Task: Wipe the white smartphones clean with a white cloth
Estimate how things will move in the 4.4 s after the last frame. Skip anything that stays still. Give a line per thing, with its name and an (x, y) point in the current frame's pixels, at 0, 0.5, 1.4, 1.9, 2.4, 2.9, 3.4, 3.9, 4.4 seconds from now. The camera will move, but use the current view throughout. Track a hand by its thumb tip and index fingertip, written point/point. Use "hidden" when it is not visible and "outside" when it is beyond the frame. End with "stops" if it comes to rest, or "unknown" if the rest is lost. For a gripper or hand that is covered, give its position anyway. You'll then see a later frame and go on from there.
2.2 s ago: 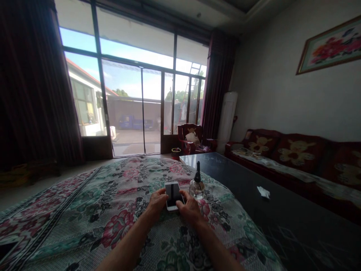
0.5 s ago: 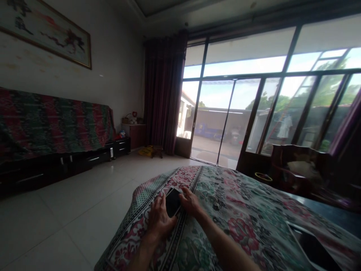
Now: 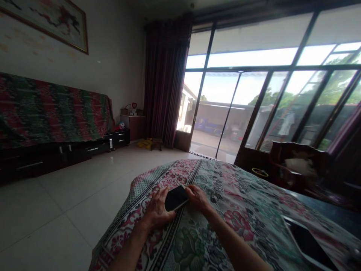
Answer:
white smartphone: (176, 198) (175, 198) (227, 228) (222, 226) (223, 232) (223, 229) (224, 231) (226, 232) (228, 235)
white cloth: outside outside outside outside outside (259, 257) (251, 246) stops
left hand: (171, 212)/(168, 188) (169, 209)/(168, 187) (224, 244)/(224, 215) (216, 242)/(211, 212) (214, 241)/(213, 216) (220, 245)/(211, 216) (235, 254)/(221, 234) (230, 249)/(230, 234) (234, 253)/(236, 233)
right hand: (188, 187)/(185, 190) (190, 188)/(186, 189) (262, 227)/(254, 230) outside/(228, 269) outside (259, 229)/(249, 221) (250, 219)/(241, 211) (248, 218)/(240, 209) (244, 219)/(234, 212)

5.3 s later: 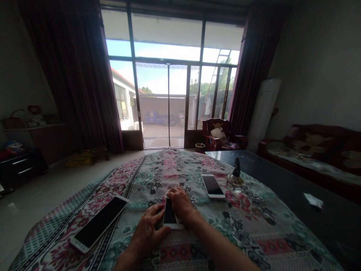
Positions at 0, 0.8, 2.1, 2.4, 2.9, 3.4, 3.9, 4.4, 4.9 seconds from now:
white cloth: (175, 212) (165, 198) (176, 214) (177, 192) (165, 200) (167, 196) (177, 209) (167, 215) (174, 207)
left hand: (168, 228)/(170, 209) (169, 227)/(170, 210) (169, 226)/(170, 209) (170, 226)/(171, 209) (169, 226)/(170, 207) (170, 226)/(170, 209) (167, 226)/(169, 214) (165, 226)/(167, 216) (167, 226)/(165, 217)
right hand: (171, 199)/(165, 200) (168, 200)/(164, 200) (182, 217)/(172, 215) (180, 194)/(174, 193) (169, 200)/(165, 201) (170, 198)/(165, 199) (171, 194)/(166, 196) (171, 221)/(163, 218) (170, 194)/(165, 196)

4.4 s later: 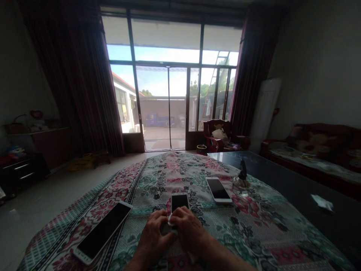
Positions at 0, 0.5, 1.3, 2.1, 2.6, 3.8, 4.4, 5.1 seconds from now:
white cloth: (171, 221) (179, 213) (178, 211) (178, 197) (180, 206) (185, 200) (189, 216) (181, 200)
right hand: (176, 228)/(168, 225) (174, 199)/(169, 201) (175, 196)/(170, 198) (181, 195)/(175, 197) (185, 210)/(177, 209) (190, 202)/(183, 201) (194, 222)/(185, 218) (181, 200)/(179, 204)

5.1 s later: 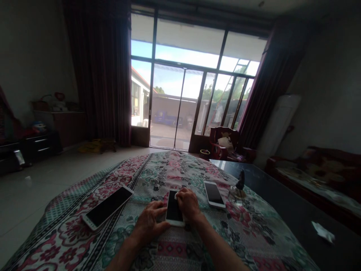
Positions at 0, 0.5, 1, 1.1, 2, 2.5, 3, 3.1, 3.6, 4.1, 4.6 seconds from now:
white cloth: (178, 196) (174, 200) (174, 201) (173, 197) (179, 229) (174, 207) (168, 215) (168, 211) (168, 218) (177, 216) (174, 218)
left hand: (167, 225)/(169, 209) (167, 224)/(170, 210) (167, 225)/(169, 210) (167, 224)/(169, 209) (163, 223)/(167, 216) (164, 223)/(167, 216) (163, 223)/(167, 215) (163, 223)/(166, 215) (160, 222)/(166, 214) (161, 223)/(166, 213) (162, 223)/(168, 209)
right hand: (178, 196)/(175, 199) (175, 201)/(172, 205) (175, 202)/(172, 206) (174, 196)/(172, 200) (170, 205)/(168, 210) (171, 190)/(169, 193) (170, 211)/(166, 214) (170, 209)/(166, 212) (170, 219)/(165, 222) (179, 218)/(174, 221) (178, 221)/(172, 222)

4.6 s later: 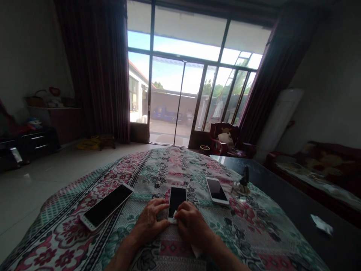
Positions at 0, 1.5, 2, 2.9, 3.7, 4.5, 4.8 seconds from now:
white cloth: (176, 216) (178, 215) (177, 188) (173, 194) (170, 212) (170, 197) (167, 213)
right hand: (181, 219)/(175, 221) (180, 218)/(177, 223) (179, 188)/(176, 192) (176, 195)/(172, 199) (173, 212)/(168, 215) (170, 199)/(166, 202) (170, 217)/(165, 217)

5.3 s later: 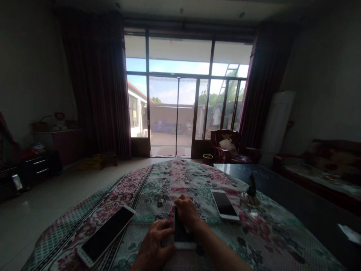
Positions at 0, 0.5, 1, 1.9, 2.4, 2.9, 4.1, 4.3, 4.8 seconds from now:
white cloth: (177, 205) (180, 232) (180, 208) (185, 229) (183, 205) (187, 239) (188, 230) (190, 252) (186, 237)
right hand: (179, 205)/(174, 207) (184, 236)/(178, 238) (184, 209)/(178, 211) (188, 232)/(181, 235) (187, 205)/(180, 206) (189, 242)/(184, 243) (193, 234)/(185, 236) (191, 254)/(187, 258) (190, 237)/(184, 241)

